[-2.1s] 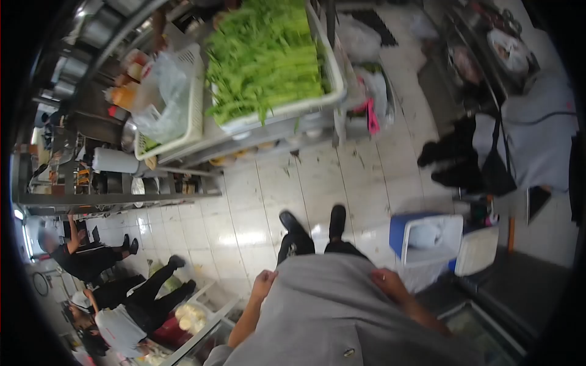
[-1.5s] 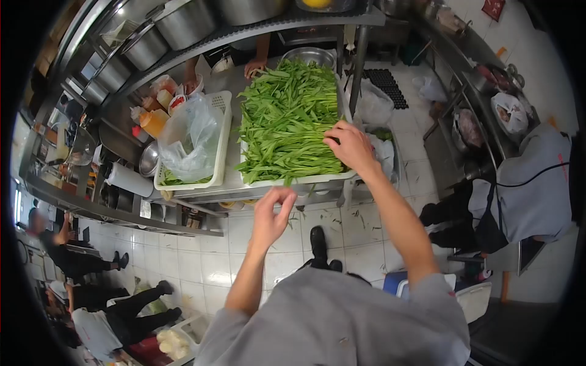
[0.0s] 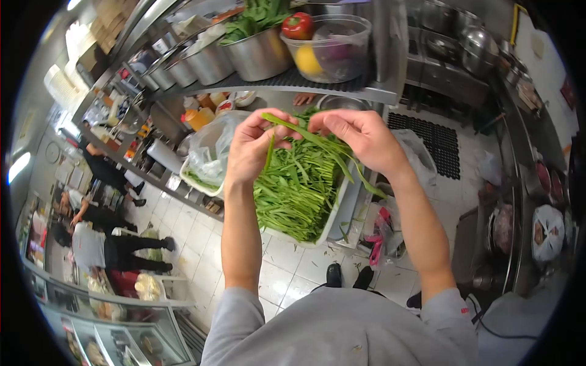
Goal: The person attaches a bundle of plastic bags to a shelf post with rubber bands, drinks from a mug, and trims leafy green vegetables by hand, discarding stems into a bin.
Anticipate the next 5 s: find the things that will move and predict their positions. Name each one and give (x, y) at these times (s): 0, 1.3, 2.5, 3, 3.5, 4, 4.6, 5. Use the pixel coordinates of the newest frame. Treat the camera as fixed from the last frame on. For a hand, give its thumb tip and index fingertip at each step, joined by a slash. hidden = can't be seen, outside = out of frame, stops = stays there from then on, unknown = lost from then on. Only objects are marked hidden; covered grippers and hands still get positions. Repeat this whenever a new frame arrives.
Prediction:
pink and clear pack of plastic bags: (379, 236) (379, 236) (379, 236) (378, 235) (405, 223) (422, 214) (483, 130) (472, 102)
leafy green stem: (325, 146) (436, 239) (420, 250) (420, 234) (420, 216) (462, 192) (516, 40) (509, 24)
left hand: (280, 127)/(285, 116) (401, 186)/(399, 181) (405, 207)/(404, 202) (377, 283)/(374, 276) (417, 246)/(416, 214) (454, 161)/(458, 152) outside outside
right hand: (321, 126)/(316, 124) (429, 227)/(429, 227) (415, 250)/(417, 246) (385, 243)/(389, 246) (416, 176)/(413, 180) (446, 179)/(446, 165) (497, 12)/(477, 8) (491, 0)/outside

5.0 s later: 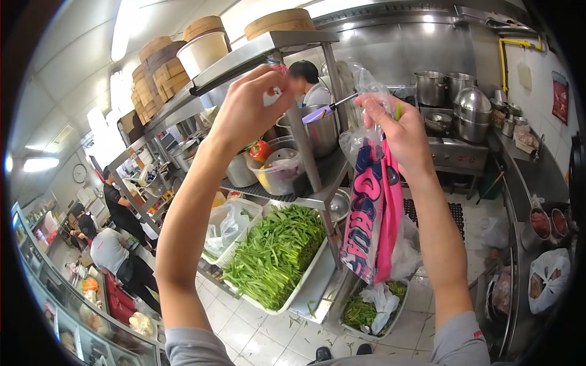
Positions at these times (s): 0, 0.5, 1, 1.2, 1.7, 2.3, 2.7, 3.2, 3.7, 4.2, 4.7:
pink and clear pack of plastic bags: (374, 201) (353, 191) (331, 186) (334, 191) (334, 182) (334, 171) (334, 162) (329, 181) (331, 182) (331, 183) (327, 169)
leafy green stem: (398, 112) (348, 72) (356, 100) (351, 68) (339, 116) (345, 127) (331, 112) (322, 75) (318, 81) (320, 77) (345, 53)
red rubber band: (282, 71) (294, 93) (293, 75) (304, 74) hidden hidden hidden hidden hidden hidden (285, 77)
left hand: (286, 88)/(288, 82) (308, 94)/(297, 73) (308, 91)/(297, 75) (308, 92)/(284, 65) (287, 75)/(278, 80) (246, 79)/(249, 84) (248, 76)/(250, 82) (218, 64)/(196, 59) (267, 85)/(275, 84) (268, 79)/(256, 77) (266, 89)/(266, 91)
right hand: (368, 102)/(356, 105) (320, 60)/(320, 64) (291, 70)/(308, 44) (305, 83)/(326, 72) (297, 52)/(308, 58) (316, 66)/(325, 75) (304, 48)/(298, 46) (269, 88)/(268, 79) (278, 89)/(263, 83) (277, 81)/(272, 73) (310, 49)/(313, 39)

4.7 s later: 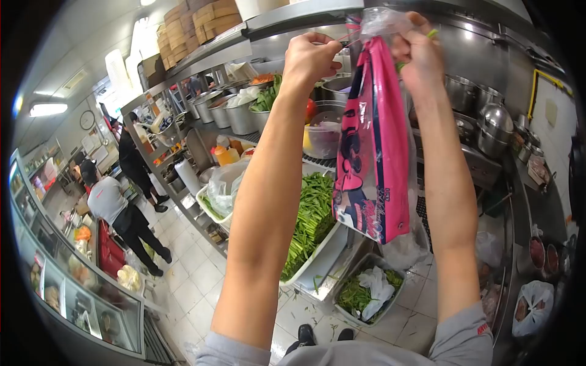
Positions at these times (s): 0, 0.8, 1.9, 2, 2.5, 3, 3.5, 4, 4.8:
pink and clear pack of plastic bags: (374, 142) (399, 139) (420, 150) (422, 150) (421, 148) (376, 161) (377, 164) (398, 161) (398, 144)
leafy green stem: (428, 37) (452, 93) (455, 72) (466, 80) (478, 109) (429, 97) (426, 96) (455, 90) (460, 93)
left hand: (338, 45)/(334, 48) (334, 37)/(320, 27) (382, 48)/(381, 38) (378, 50)/(377, 38) (396, 62)/(395, 51) (367, 100)/(374, 81) (383, 108)/(385, 90) (372, 106)/(382, 76) (372, 38)/(371, 28)
right hand: (396, 21)/(401, 13) (416, 84)/(432, 96) (444, 67)/(442, 67) (451, 76)/(447, 74) (445, 71)/(443, 67) (417, 103)/(388, 90) (405, 112)/(403, 96) (431, 106)/(428, 91) (401, 24)/(408, 30)

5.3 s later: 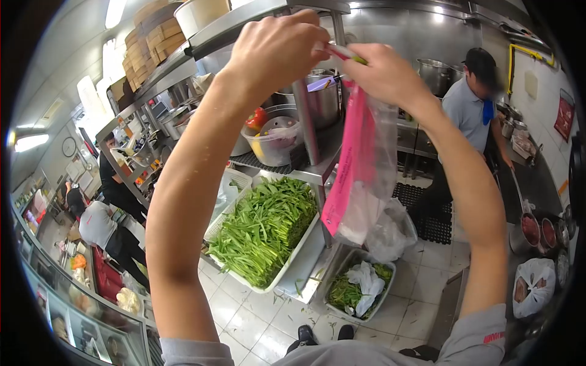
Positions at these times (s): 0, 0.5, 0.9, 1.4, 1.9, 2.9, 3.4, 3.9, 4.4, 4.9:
pink and clear pack of plastic bags: (362, 160) (405, 169) (381, 156) (356, 156) (355, 154) (394, 172) (350, 271) (281, 344) (223, 336) (217, 335)
leafy green stem: (359, 60) (406, 56) (352, 37) (340, 44) (383, 35) (444, 63) (412, 233) (231, 222) hidden hidden
red rubber band: hidden (347, 44) (336, 38) (322, 31) (308, 24) (302, 40) hidden hidden hidden hidden
left hand: (319, 51)/(318, 41) (303, 39)/(310, 30) (309, 22)/(308, 18) (302, 33)/(303, 32) (294, 26)/(297, 30) (296, 42)/(282, 35) (336, 256)/(344, 244) (274, 348)/(281, 339) (197, 330)/(201, 320) (196, 338)/(199, 332)
right hand: (347, 64)/(351, 67) (392, 60)/(405, 70) (344, 39)/(347, 36) (319, 43)/(311, 36) (352, 33)/(344, 28) (409, 45)/(404, 40) (423, 195)/(403, 192) (217, 230)/(211, 213) (244, 331)/(245, 322) (231, 330)/(231, 321)

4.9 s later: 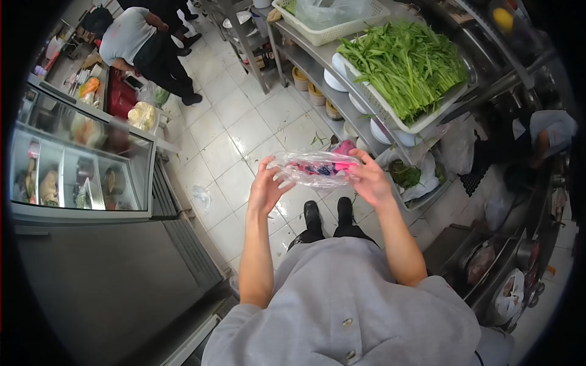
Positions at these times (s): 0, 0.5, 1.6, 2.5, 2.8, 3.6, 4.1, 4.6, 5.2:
pink and clear pack of plastic bags: (317, 169) (342, 186) (347, 183) (359, 176) (361, 178) (357, 183) (361, 180) (364, 172) (361, 176)
left hand: (276, 168)/(277, 159) (306, 177)/(315, 170) (322, 178)/(330, 171) (323, 160)/(331, 157) (333, 175)/(327, 160) (326, 185)/(322, 175) (321, 162)/(330, 160) (334, 172)/(341, 158) (343, 178)/(334, 171)
right hand: (352, 168)/(351, 153) (370, 185)/(366, 179) (374, 188)/(372, 179) (394, 175)/(389, 164) (396, 183)/(395, 169) (388, 192)/(387, 183) (400, 172)/(397, 169) (390, 180)/(385, 173) (378, 187)/(380, 180)

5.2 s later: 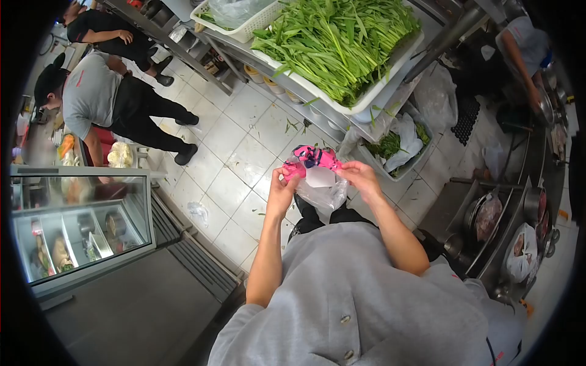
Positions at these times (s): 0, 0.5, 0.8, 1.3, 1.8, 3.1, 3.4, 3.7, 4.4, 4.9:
pink and clear pack of plastic bags: (318, 169) (317, 184) (319, 182) (320, 187) (322, 184) (322, 175) (314, 176) (313, 167) (322, 189) (558, 163)
left hand: (298, 177)/(288, 172) (288, 186)/(283, 184) (293, 188)/(295, 181) (289, 196)/(286, 187) (304, 188)/(307, 179) (284, 182)/(282, 166) (271, 171)/(269, 163) (306, 161)/(307, 151) (304, 143)/(332, 94) unknown
right hand: (339, 176)/(341, 167) (344, 182)/(346, 175) (341, 186)/(343, 180) (356, 182)/(351, 171) (348, 184)/(346, 174) (368, 170)/(363, 162) (348, 188)/(349, 174) (320, 181)/(323, 146) (319, 149)/(311, 104) unknown

